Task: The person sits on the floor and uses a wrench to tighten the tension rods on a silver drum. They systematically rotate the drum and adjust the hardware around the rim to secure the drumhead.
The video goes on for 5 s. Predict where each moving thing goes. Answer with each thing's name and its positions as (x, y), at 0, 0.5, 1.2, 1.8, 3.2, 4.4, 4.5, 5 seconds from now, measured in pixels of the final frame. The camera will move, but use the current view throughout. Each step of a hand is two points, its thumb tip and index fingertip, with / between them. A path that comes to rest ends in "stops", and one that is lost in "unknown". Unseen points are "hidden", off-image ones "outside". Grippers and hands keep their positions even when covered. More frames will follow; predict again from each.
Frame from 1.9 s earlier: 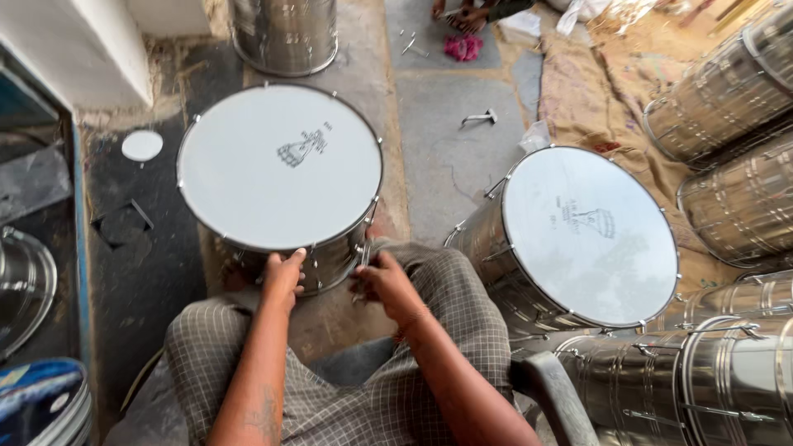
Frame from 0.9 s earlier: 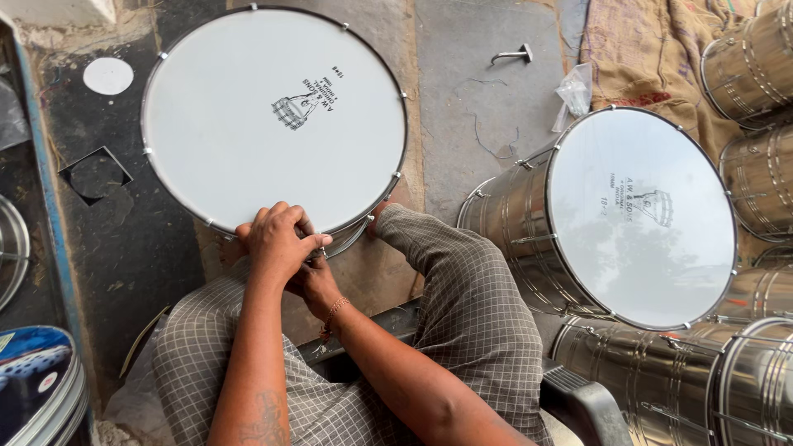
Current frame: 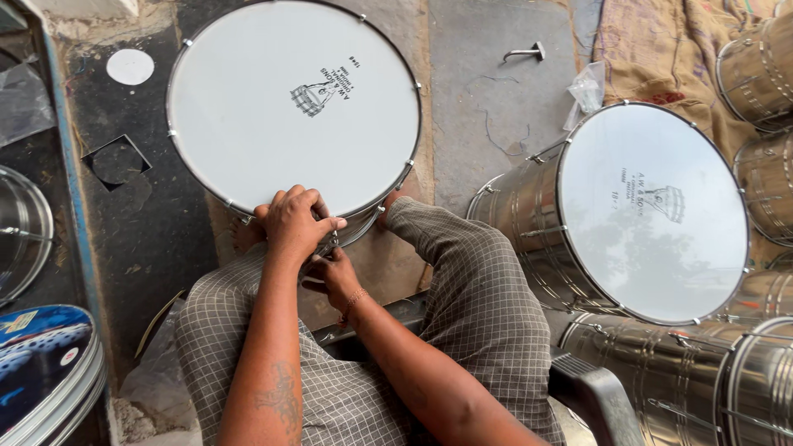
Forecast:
silver drum with white printed drumhead: (294, 119) (295, 122) (297, 118) (294, 118) (297, 116) (348, 131) (318, 132) (298, 119)
small steel wrench: (327, 250) (359, 229) (329, 247) (330, 247) (358, 227) (394, 226) (383, 230) (322, 247)
right hand: (314, 254)/(316, 251) (353, 241)/(353, 240) (322, 251)/(321, 245) (318, 253)/(317, 247) (350, 246)/(349, 242) (368, 249)/(373, 244) (347, 269)/(356, 263) (310, 252)/(313, 247)

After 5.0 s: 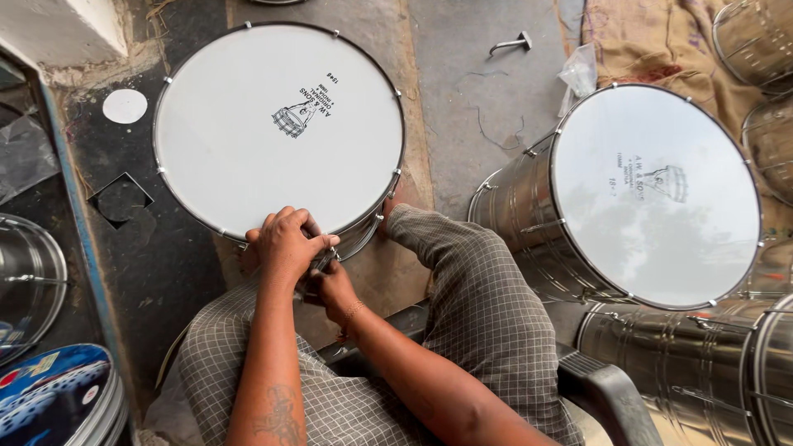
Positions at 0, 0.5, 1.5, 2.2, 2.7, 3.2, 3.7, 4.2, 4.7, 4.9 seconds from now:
silver drum with white printed drumhead: (280, 144) (280, 141) (278, 141) (281, 139) (288, 148) (296, 147) (288, 146) (286, 143) stops
small steel wrench: (322, 264) (372, 230) (343, 266) (370, 230) (380, 220) (410, 205) (335, 260) (376, 235) (338, 253) (377, 219)
left hand: (338, 241)/(312, 238) (338, 239)/(312, 234) (340, 242)/(315, 237) (340, 239)/(315, 235) (213, 213)/(199, 216) (304, 232)/(285, 241) (345, 240)/(323, 233) (346, 236)/(324, 230) stops
right hand: (311, 270)/(313, 265) (352, 261)/(354, 254) (341, 279)/(340, 275) (364, 247)/(365, 247) (372, 212)/(373, 221) (409, 205)/(403, 194) (326, 270)/(327, 264) (363, 251)/(362, 255) (334, 261)/(331, 259) (369, 236)/(370, 232)

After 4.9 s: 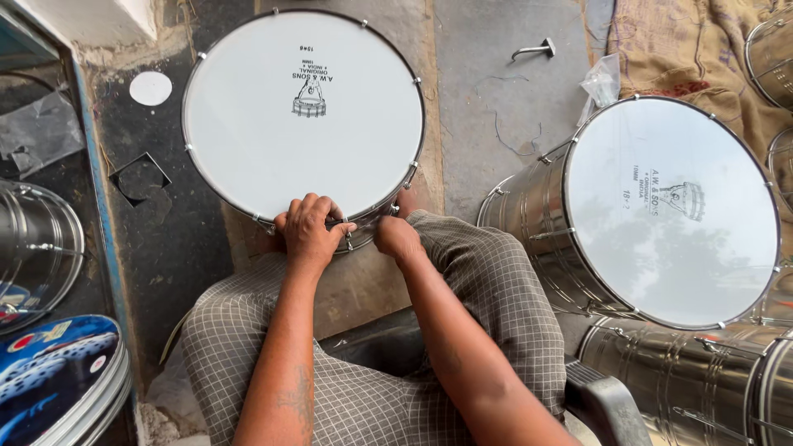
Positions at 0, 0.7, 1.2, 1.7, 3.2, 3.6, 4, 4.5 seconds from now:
silver drum with white printed drumhead: (304, 129) (303, 123) (304, 131) (302, 126) (300, 125) (305, 128) (318, 132) (319, 140)
small steel wrench: (385, 216) (372, 224) (347, 247) (375, 235) (378, 225) (354, 244) (380, 224) (371, 255)
right hand: (376, 232)/(377, 228) (364, 252)/(366, 252) (328, 245)/(335, 240) (365, 256)/(367, 249) (370, 241)/(368, 244) (336, 239)/(332, 241) (375, 252)/(375, 236) (361, 268)/(362, 277)

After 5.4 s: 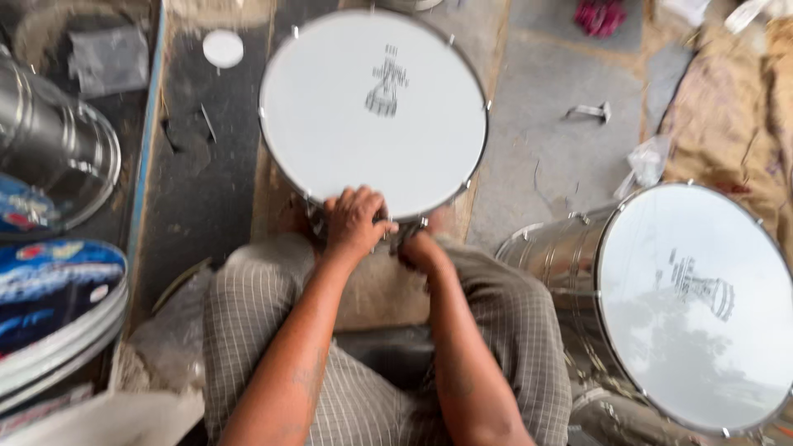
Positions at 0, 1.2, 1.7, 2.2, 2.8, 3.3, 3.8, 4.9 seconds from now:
small steel wrench: (409, 235) (366, 248) (392, 237) (433, 228) (454, 195) (357, 263) (363, 255) (367, 254)
left hand: (399, 226)/(382, 211) (393, 227)/(377, 214) (393, 226)/(376, 212) (288, 157)/(251, 156) (341, 206)/(328, 194) (383, 234)/(359, 216) (383, 234)/(359, 220) (373, 235)/(354, 223)
right hand: (400, 248)/(403, 253) (351, 260)/(352, 252) (378, 251)/(373, 251) (425, 220)/(421, 231) (455, 189)/(446, 183) (351, 269)/(348, 267) (361, 248)/(355, 248) (371, 238)/(367, 246)

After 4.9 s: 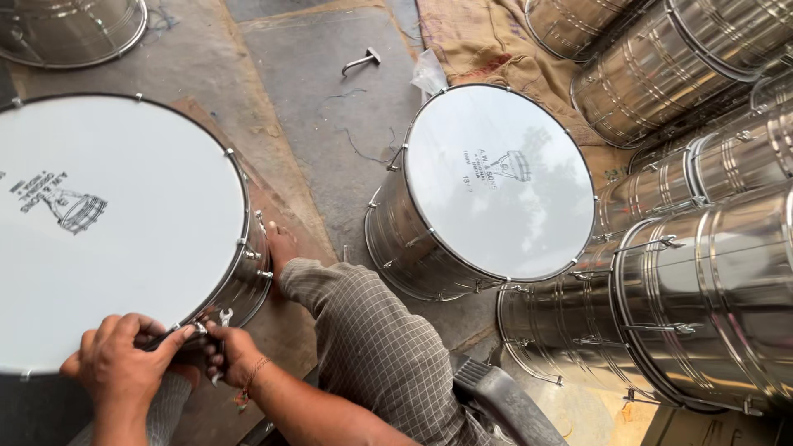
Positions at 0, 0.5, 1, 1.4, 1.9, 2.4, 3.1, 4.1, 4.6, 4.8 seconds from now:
silver drum with white printed drumhead: (109, 243) (72, 251) (71, 252) (59, 256) (64, 257) (64, 255) (68, 253) (65, 253) (61, 259) (67, 255)
small steel wrench: (221, 342) (222, 340) (214, 351) (209, 363) (199, 354) (229, 318) (198, 349) (214, 340) (209, 368) (200, 349)
right hand: (214, 324)/(214, 335) (209, 326)/(212, 339) (211, 326)/(215, 334) (210, 370)/(206, 365) (186, 369)/(186, 364) (222, 338)/(220, 346) (172, 366)/(169, 355) (205, 339)/(211, 350) (201, 375)/(202, 374) (178, 366)/(186, 356)

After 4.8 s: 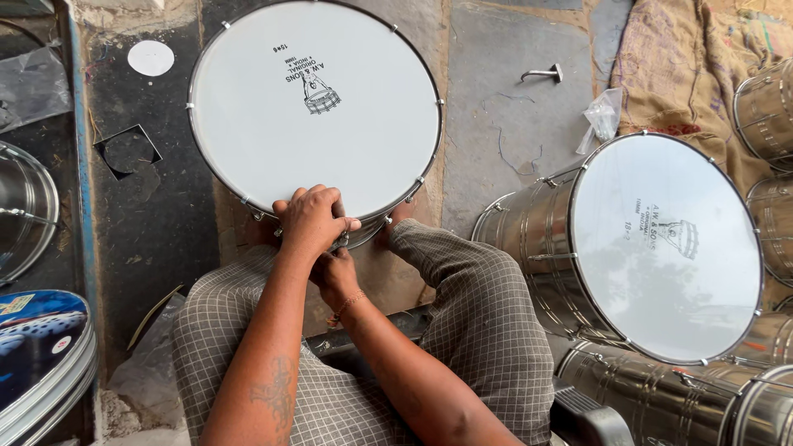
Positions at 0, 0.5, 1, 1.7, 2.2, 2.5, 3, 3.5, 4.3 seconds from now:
small steel wrench: (336, 247) (377, 230) (336, 248) (334, 245) (343, 246) (378, 234) (332, 255) (378, 232) (336, 247)
right hand: (317, 250)/(323, 246) (367, 242)/(367, 244) (323, 254)/(326, 247) (315, 240)/(311, 236) (338, 250)/(333, 249) (371, 243)/(378, 246) (321, 264)/(323, 263) (368, 245)/(369, 250) (323, 253)/(324, 249)

